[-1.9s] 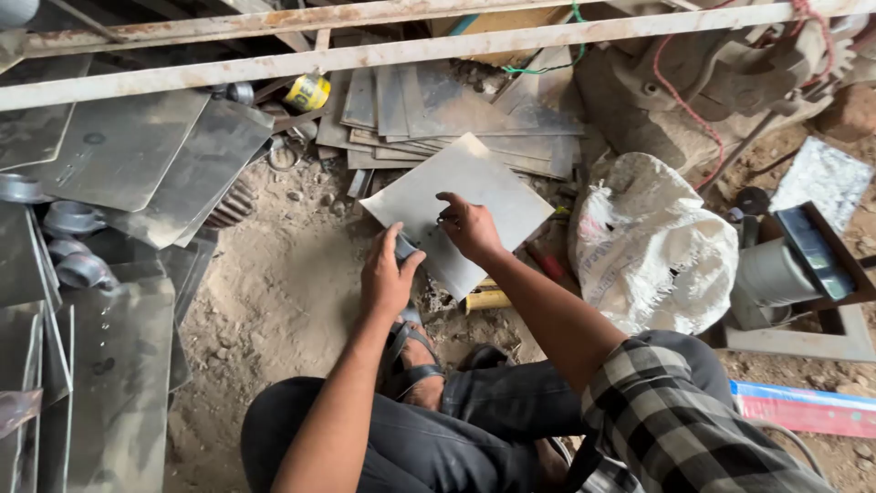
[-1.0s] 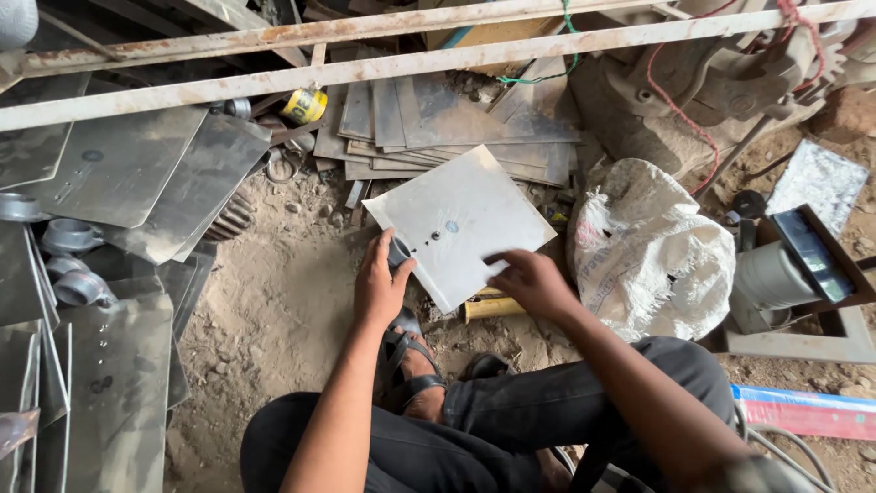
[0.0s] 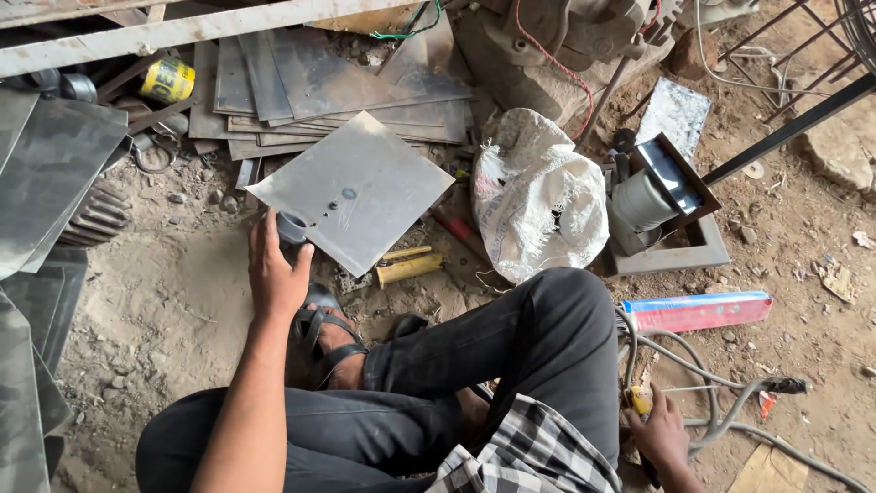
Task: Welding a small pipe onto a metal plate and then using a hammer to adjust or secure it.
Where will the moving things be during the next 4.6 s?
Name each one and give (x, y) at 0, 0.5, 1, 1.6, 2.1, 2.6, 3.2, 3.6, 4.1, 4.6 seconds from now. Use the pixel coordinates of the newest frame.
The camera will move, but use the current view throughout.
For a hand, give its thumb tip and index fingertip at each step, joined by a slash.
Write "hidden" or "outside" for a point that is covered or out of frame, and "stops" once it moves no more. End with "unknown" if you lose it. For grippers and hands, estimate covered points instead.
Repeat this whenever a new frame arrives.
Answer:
square metal plate with pipe socket: (352, 192) (348, 189) (344, 191) (322, 203) stops
yellow and black welding electrode holder: (643, 411) (640, 410) (679, 405) (706, 369) (561, 342) (601, 296) (551, 286) (544, 299) (609, 280) (594, 191)
left hand: (310, 246)/(269, 207) (306, 245)/(263, 205) (304, 245)/(256, 208) (593, 405)/(567, 285) (597, 373)/(586, 335) (612, 340)/(601, 289) (563, 336)/(522, 236) (560, 338)/(546, 265) (608, 345)/(619, 294) (355, 262)/(324, 231)
right hand: (625, 410)/(656, 383) (617, 418)/(654, 427) (664, 427)/(693, 406) (705, 418)/(711, 299) (566, 387)/(609, 267) (655, 320)/(643, 283) (581, 326)/(593, 264) (600, 314)/(601, 267) (574, 342)/(639, 253) (605, 202)/(615, 153)

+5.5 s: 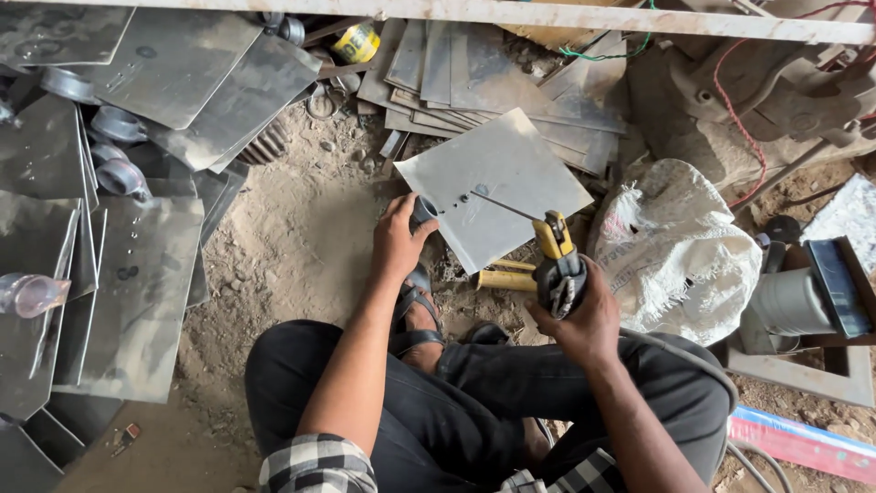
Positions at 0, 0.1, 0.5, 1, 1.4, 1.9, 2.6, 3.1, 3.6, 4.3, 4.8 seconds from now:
yellow and black welding electrode holder: (558, 263) (549, 262) (544, 262) (545, 264) (545, 265) stops

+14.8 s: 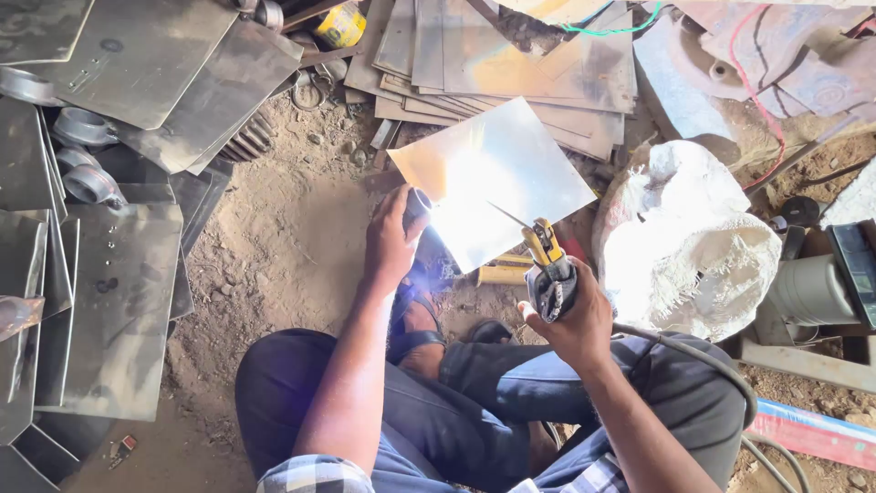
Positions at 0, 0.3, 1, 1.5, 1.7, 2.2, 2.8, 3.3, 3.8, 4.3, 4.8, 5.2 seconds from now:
yellow and black welding electrode holder: (549, 268) (554, 265) (549, 266) (546, 266) (545, 267) (555, 266) (556, 264) outside outside outside outside hidden
white woven sack: (687, 241) (687, 241) (687, 241) (687, 241) (687, 241) (687, 241) (687, 241) (687, 241) (687, 241) (687, 241) (670, 233) (713, 241)
right hand: (523, 307)/(564, 259) (526, 302)/(570, 255) (523, 303)/(565, 257) (522, 304)/(563, 256) (520, 305)/(562, 259) (525, 302)/(570, 257) (526, 298)/(570, 253) outside/(867, 434) outside outside (623, 303)/(629, 274) (660, 230)/(666, 223)

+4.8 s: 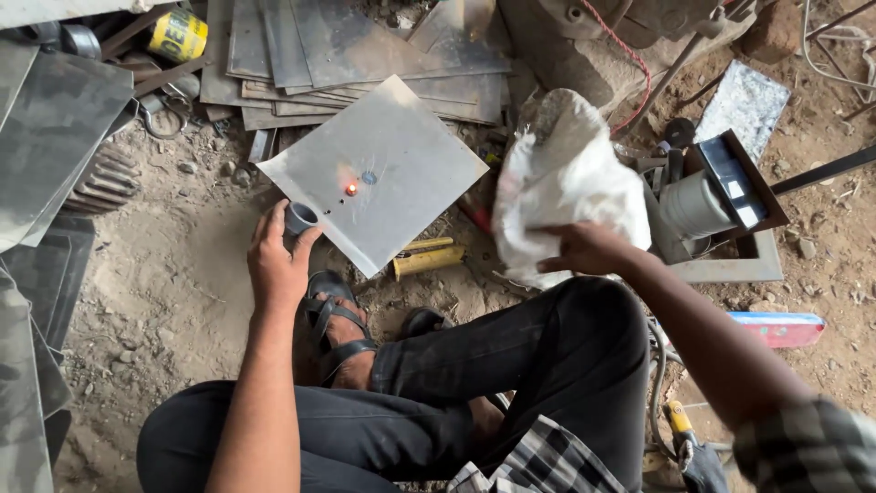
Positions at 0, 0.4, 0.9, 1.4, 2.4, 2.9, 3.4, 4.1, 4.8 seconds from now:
hammer with red and wood handle: (476, 215) (476, 215) (493, 223) (535, 182) (411, 178) (382, 188) (385, 222) (402, 216) (385, 223)
white woven sack: (568, 192) (602, 193) (565, 202) stops
left hand: (317, 225)/(286, 202) (317, 222)/(286, 198) (318, 229)/(290, 199) (329, 230)/(293, 210) (333, 229)/(311, 217) stops
right hand: (548, 267)/(550, 236) (564, 188)/(570, 178) (505, 248)/(510, 232) (542, 203)/(548, 199) (448, 212)/(440, 235) (432, 226)/(438, 246) (419, 246)/(430, 268) (431, 240)/(439, 266) (421, 247)/(435, 276)

